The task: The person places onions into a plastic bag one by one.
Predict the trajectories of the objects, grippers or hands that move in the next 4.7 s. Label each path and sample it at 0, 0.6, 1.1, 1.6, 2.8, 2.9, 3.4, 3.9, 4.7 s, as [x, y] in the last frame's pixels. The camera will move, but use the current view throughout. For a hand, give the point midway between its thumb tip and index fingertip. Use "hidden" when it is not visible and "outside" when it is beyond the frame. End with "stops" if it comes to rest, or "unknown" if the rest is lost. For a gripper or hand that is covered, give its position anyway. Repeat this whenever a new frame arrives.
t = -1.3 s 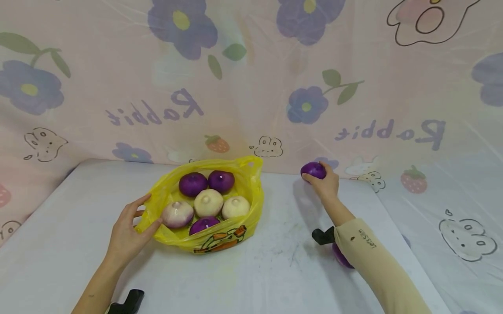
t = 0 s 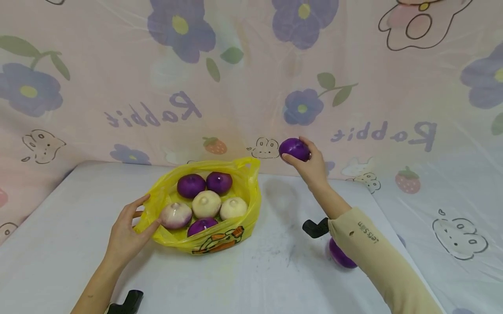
purple onion: [294, 150] [278, 151] [265, 153] [244, 160] [224, 184] [224, 184] [224, 187] [222, 188] [226, 194]
right hand: [295, 146] [277, 147] [264, 149] [244, 156] [221, 183] [222, 183] [221, 185] [219, 186] [224, 194]

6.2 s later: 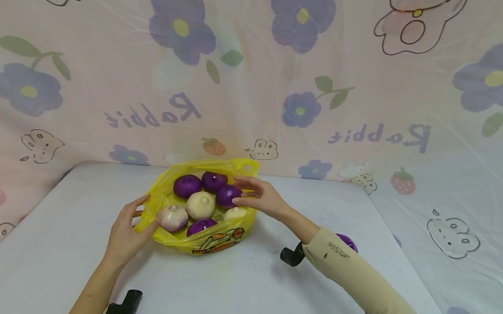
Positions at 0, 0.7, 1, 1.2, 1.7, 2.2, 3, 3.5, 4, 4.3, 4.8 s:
purple onion: [346, 244] [346, 244] [346, 244] [346, 244] [346, 244] [346, 244] [346, 244] [347, 249] [349, 250] [346, 245] [331, 233]
right hand: [236, 190] [259, 197] [269, 198] [274, 199] [289, 204] [304, 210] [324, 230] [333, 239] [337, 245] [334, 242] [320, 229]

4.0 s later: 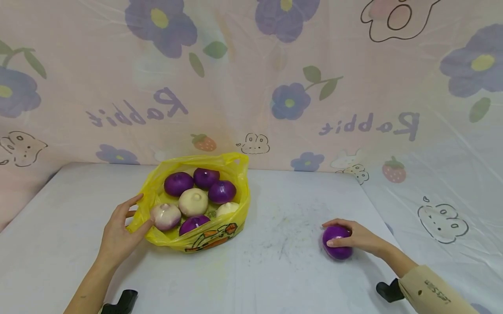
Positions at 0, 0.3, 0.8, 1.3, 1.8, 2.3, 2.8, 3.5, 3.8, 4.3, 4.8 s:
purple onion: [338, 242] [334, 237] [318, 225] [307, 214] [297, 208] [284, 203] [266, 201] [244, 198] [230, 196] [212, 197] [206, 202]
right hand: [330, 235] [327, 232] [313, 221] [306, 210] [294, 205] [282, 201] [264, 199] [242, 193] [228, 192] [209, 194] [203, 200]

